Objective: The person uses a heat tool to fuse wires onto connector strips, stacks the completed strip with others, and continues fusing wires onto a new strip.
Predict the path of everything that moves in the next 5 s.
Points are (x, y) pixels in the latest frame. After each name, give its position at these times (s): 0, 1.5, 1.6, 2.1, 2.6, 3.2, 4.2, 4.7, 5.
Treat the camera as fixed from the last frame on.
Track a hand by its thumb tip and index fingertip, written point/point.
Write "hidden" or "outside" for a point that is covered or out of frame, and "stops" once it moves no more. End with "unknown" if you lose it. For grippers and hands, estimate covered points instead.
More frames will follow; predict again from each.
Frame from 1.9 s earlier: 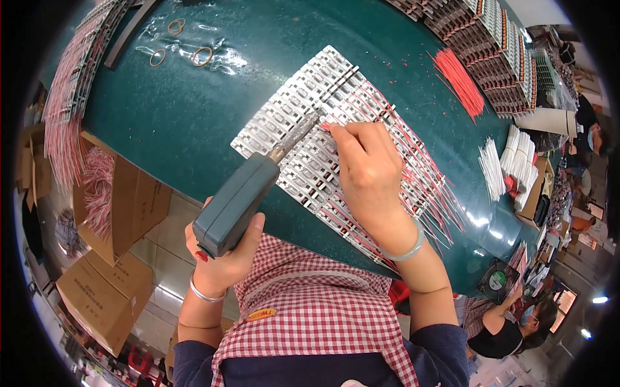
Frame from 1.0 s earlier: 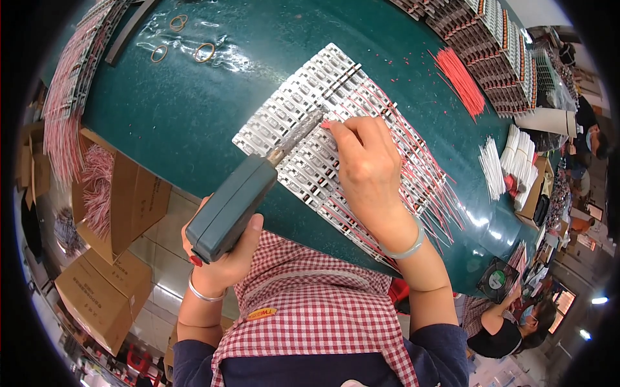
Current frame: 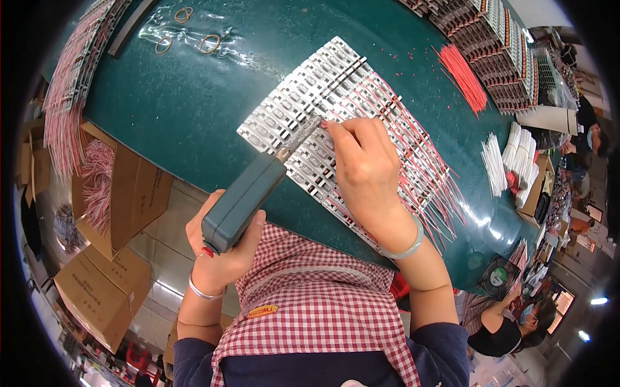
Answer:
dark green soldering gun: (253, 189) (244, 199) (235, 202) (233, 207) (241, 204) (227, 214) (225, 218) (219, 224) (223, 225)
small bunch of red wires: (353, 140) (345, 147) (345, 146) (341, 154) (339, 154) (340, 154) (332, 162) (330, 170) (327, 173)
left hand: (258, 216)/(251, 206) (250, 222)/(243, 208) (249, 224)/(240, 209) (246, 229)/(237, 213) (247, 229)/(241, 217) (242, 235)/(232, 221) (240, 238)/(232, 226) (236, 243)/(224, 231) (237, 244)/(226, 233)
right hand: (341, 143)/(336, 126) (332, 148)/(329, 133) (332, 147)/(330, 134) (329, 154)/(324, 139) (327, 152)/(324, 142) (327, 153)/(325, 141) (318, 160)/(317, 152) (317, 165)/(313, 155) (313, 167)/(310, 158)

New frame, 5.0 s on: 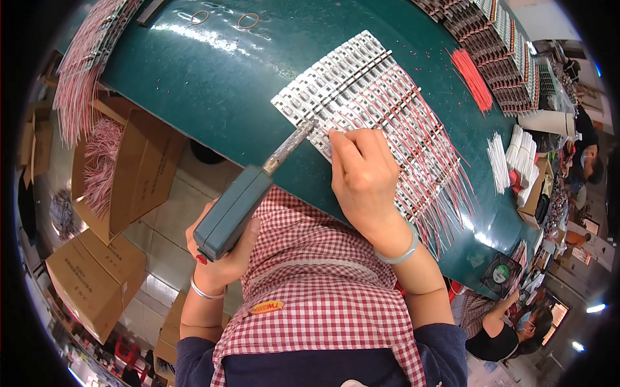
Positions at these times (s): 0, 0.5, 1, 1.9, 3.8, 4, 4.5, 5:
dark green soldering gun: (242, 198) (252, 194) (243, 195) (261, 180) (293, 140) (296, 138) (287, 139) hidden
left hand: (255, 220)/(245, 207) (258, 219)/(251, 205) (257, 220)/(247, 204) (268, 204)/(263, 187) (296, 169)/(291, 153) (299, 167)/(294, 151) (294, 169)/(289, 151) (78, 149)/(53, 122)
right hand: (338, 146)/(337, 135) (337, 143)/(337, 133) (338, 142)/(337, 133) (356, 137)/(352, 120) (378, 112)/(373, 96) (377, 115)/(372, 97) (377, 112)/(371, 95) (441, 93)/(439, 84)

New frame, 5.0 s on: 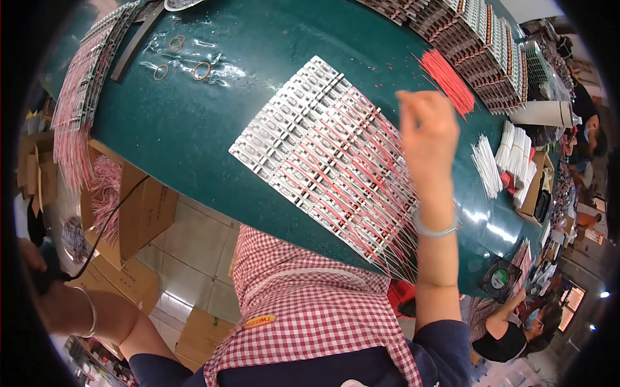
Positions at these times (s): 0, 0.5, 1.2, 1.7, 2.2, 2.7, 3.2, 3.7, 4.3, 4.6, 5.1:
dark green soldering gun: (41, 266) (104, 212) (163, 229) (209, 234) (234, 235) (231, 235) (206, 228) (187, 207) (194, 198) (189, 200) (182, 182)
single red wire: hidden hidden (440, 87) (309, 190) (314, 193) (314, 193) hidden hidden hidden hidden hidden
small bunch of white wires: hidden hidden hidden hidden hidden hidden hidden (485, 155) (489, 150) (464, 129) (446, 109)
left hand: (85, 214)/(61, 197) (134, 227)/(107, 206) (193, 248)/(172, 227) (233, 252)/(216, 235) (248, 250)/(239, 242) (244, 251)/(236, 242) (231, 244)/(214, 228) (214, 227)/(199, 211) (230, 214)/(208, 201) (221, 215)/(207, 205) (215, 194)/(202, 178)
right hand: (406, 107)/(403, 97) (439, 80)/(441, 77) (444, 87)/(444, 83) (296, 180)/(298, 180) (305, 182)/(308, 186) (307, 181)/(308, 185) (330, 182)/(333, 177) (480, 165)/(481, 162) (487, 153)/(489, 151) (435, 137)/(435, 132) (418, 135)/(416, 129)

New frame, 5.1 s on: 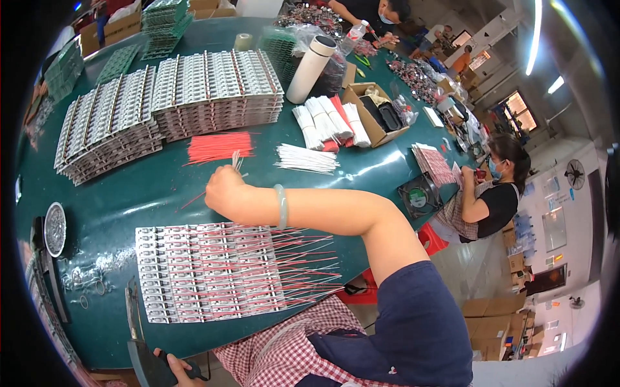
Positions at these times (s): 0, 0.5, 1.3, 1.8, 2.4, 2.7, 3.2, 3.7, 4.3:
dark green soldering gun: (144, 358) (138, 319) (159, 295) (161, 296) (162, 306) (165, 303) (163, 312) (166, 315) (166, 318)
small bunch of white wires: (234, 166) (199, 211) (197, 223) (196, 222) (195, 227) (196, 227) (195, 228) (196, 235) (196, 237)
left hand: (164, 351)/(152, 348) (162, 327)/(143, 319) (174, 306)/(163, 301) (176, 307)/(165, 301) (177, 314)/(165, 308) (179, 314)/(167, 308) (179, 319)/(167, 313) (182, 323)/(170, 317) (183, 325)/(170, 320)
right hand: (235, 204)/(231, 201) (182, 223)/(172, 221) (189, 236)/(174, 228) (188, 235)/(173, 228) (187, 243)/(173, 234) (188, 242)/(174, 234) (189, 243)/(173, 235) (189, 251)/(174, 242) (187, 251)/(174, 243)

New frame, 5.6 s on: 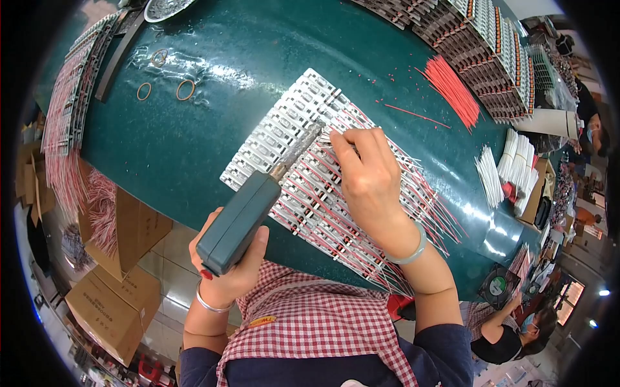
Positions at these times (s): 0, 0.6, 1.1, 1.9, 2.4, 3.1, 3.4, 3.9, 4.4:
dark green soldering gun: (248, 208) (249, 212) (251, 214) (245, 223) (241, 225) (240, 230) (245, 229) (228, 240) (240, 237)
small bunch of white wires: (371, 156) (366, 164) (364, 164) (357, 173) (356, 174) (349, 180) (348, 181) (348, 184) (341, 190)
left hand: (262, 230)/(253, 215) (258, 235)/(249, 220) (259, 236)/(250, 224) (253, 245)/(244, 230) (252, 246)/(242, 233) (249, 252)/(240, 239) (251, 251)/(242, 242) (245, 258)/(233, 242) (246, 258)/(237, 246)
right hand: (345, 155)/(341, 134) (339, 162)/(335, 142) (337, 161)/(334, 143) (333, 174)/(325, 151) (332, 172)/(326, 151) (326, 180)/(319, 158) (325, 180)/(318, 158) (324, 183)/(318, 163) (316, 187)/(312, 166)

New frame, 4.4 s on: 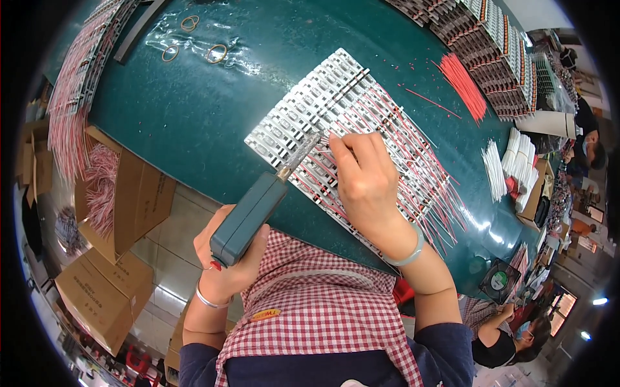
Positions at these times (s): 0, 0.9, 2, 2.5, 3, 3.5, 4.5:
dark green soldering gun: (258, 205) (245, 215) (236, 224) (245, 222) (231, 229) (237, 230) (226, 237)
small bunch of white wires: (365, 162) (360, 169) (353, 177) (350, 180) (349, 181) (345, 187) (343, 189)
left hand: (262, 229)/(254, 215) (255, 236)/(247, 221) (248, 243)/(240, 229) (251, 242)/(243, 232) (246, 246)/(237, 234) (246, 250)/(236, 238) (242, 254)/(232, 243)
right hand: (340, 158)/(338, 137) (336, 166)/(334, 144) (331, 172)/(326, 153) (327, 171)/(324, 153) (327, 170)/(325, 155) (322, 177)/(320, 160) (319, 175)/(318, 162)

